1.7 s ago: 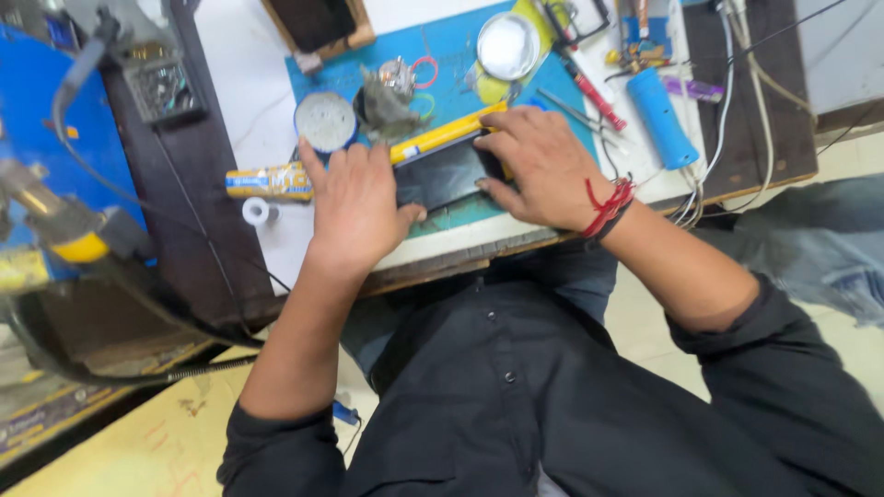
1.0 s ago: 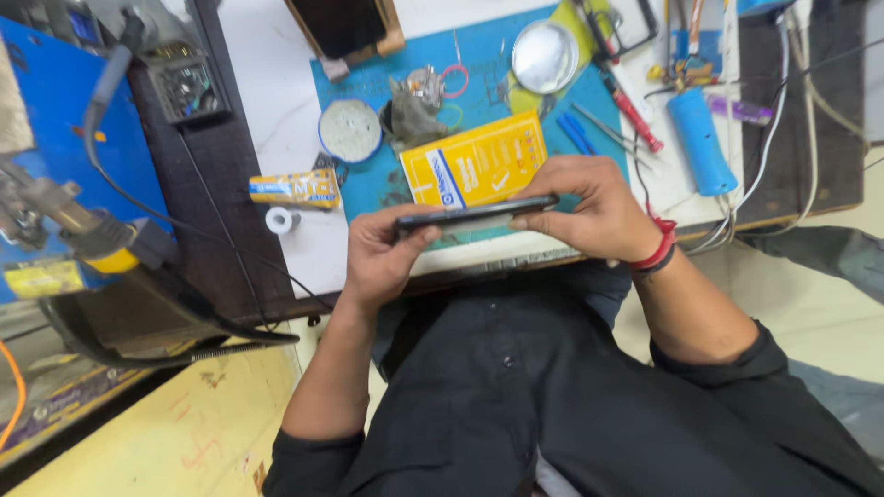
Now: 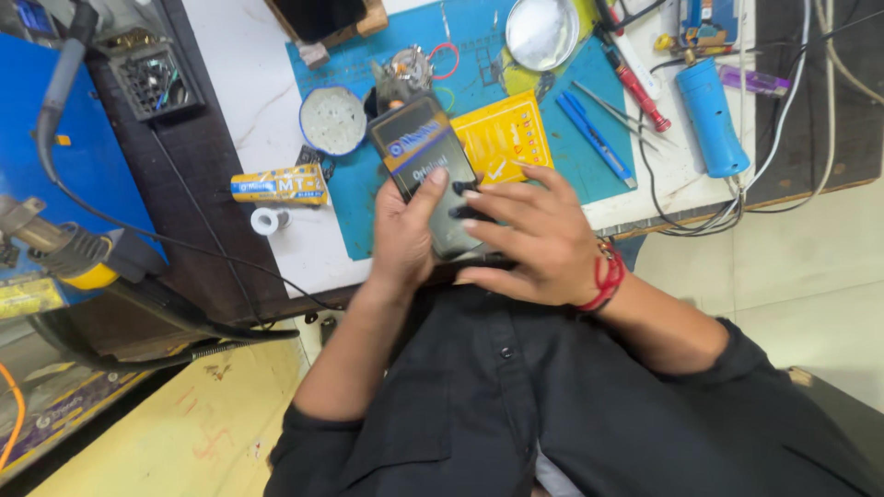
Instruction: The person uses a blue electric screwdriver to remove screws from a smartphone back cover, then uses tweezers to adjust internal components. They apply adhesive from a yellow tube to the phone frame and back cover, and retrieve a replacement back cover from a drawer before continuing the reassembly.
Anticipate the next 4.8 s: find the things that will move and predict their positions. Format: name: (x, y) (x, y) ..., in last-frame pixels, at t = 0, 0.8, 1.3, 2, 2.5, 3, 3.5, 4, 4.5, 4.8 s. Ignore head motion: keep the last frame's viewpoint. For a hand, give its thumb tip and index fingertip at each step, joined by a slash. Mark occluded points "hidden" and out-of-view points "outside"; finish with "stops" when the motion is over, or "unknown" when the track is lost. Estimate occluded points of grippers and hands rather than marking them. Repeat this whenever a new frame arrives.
black replacement phone screen with printed film: (434, 173) (478, 160) (491, 156) (391, 199) (407, 209) (396, 185) (493, 87) (521, 66) (519, 74) (519, 74)
smartphone body frame: (437, 179) (475, 167) (482, 163) (492, 157) stops
yellow adhesive tube: (279, 185) (279, 185) (279, 185) (279, 185) (279, 185) (279, 185) (279, 185) (279, 185) (263, 183) (353, 186)
left hand: (445, 170)/(454, 140) (487, 202)/(462, 124) (502, 197)/(471, 107) (431, 237)/(360, 137) (441, 240)/(391, 144) (433, 229)/(357, 128) (532, 111)/(473, 24) (541, 145)/(529, 94) (325, 187)/(309, 180) (393, 229)/(388, 204)
right hand: (473, 263)/(475, 217) (546, 143)/(559, 114) (580, 129)/(599, 116) (400, 193)/(406, 165) (415, 180)/(405, 157) (627, 22)/(645, 43) (582, 150)/(594, 142) (573, 170)/(584, 159) (505, 187)/(511, 178) (443, 246)/(419, 174)

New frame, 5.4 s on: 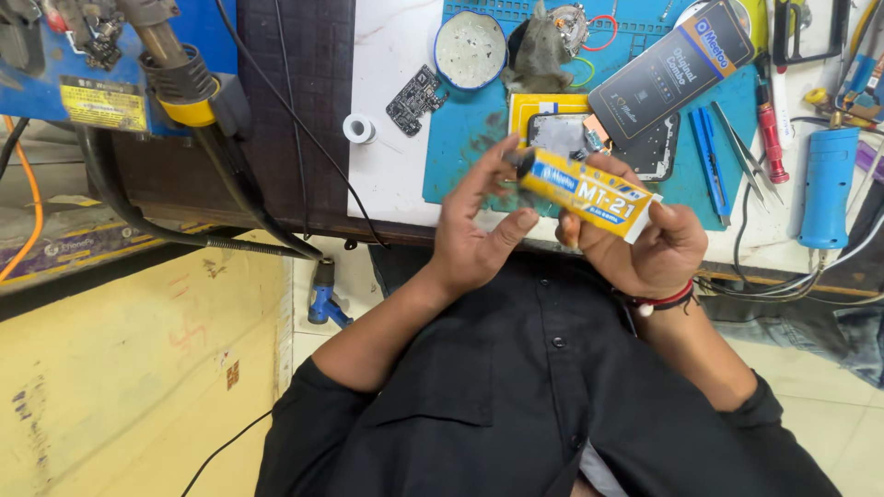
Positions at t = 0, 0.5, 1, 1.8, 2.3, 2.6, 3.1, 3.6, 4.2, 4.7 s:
yellow adhesive tube: (586, 191) (591, 200) (605, 177) (585, 145) (579, 148) (582, 151) (578, 155) (579, 168) (580, 191) (600, 166)
left hand: (532, 216)/(518, 153) (565, 222)/(572, 178) (566, 229)/(553, 154) (546, 202)/(502, 95) (545, 201)/(502, 94) (544, 201)/(502, 95) (541, 198)/(502, 93) (540, 198)/(501, 91) (531, 194)/(506, 97) (531, 190)/(536, 119)
right hand: (664, 205)/(590, 164) (635, 240)/(590, 184) (624, 191)/(611, 165) (579, 159)/(603, 136) (575, 162)/(596, 140) (576, 165)/(597, 142) (572, 167)/(592, 144) (572, 178)/(590, 160) (568, 196)/(580, 179) (583, 176)/(595, 155)

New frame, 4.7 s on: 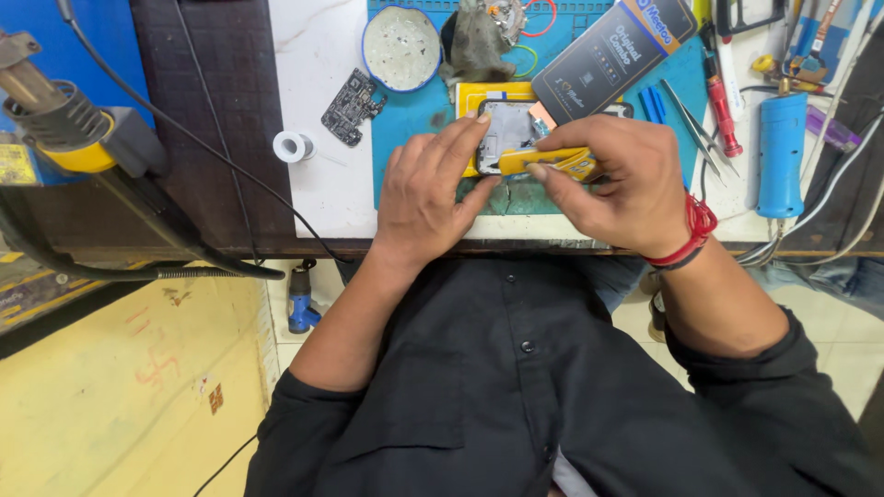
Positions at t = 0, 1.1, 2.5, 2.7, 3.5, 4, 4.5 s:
black replacement phone screen with printed film: (613, 58) (613, 58) (613, 58) (613, 58) (613, 58) (619, 43) (509, 104)
yellow adhesive tube: (547, 164) (539, 170) (605, 163) (618, 162) (710, 167) (716, 191) (641, 183)
left hand: (489, 186)/(482, 113) (486, 190)/(489, 142) (509, 181)/(490, 145) (510, 181)/(489, 146) (518, 180)/(494, 136) (622, 82)/(589, 3) (532, 164)/(504, 54)
right hand: (537, 170)/(545, 147) (528, 179)/(538, 154) (595, 171)/(600, 150) (611, 170)/(616, 147) (708, 165)/(716, 152) (751, 192)/(728, 175) (642, 183)/(655, 162)

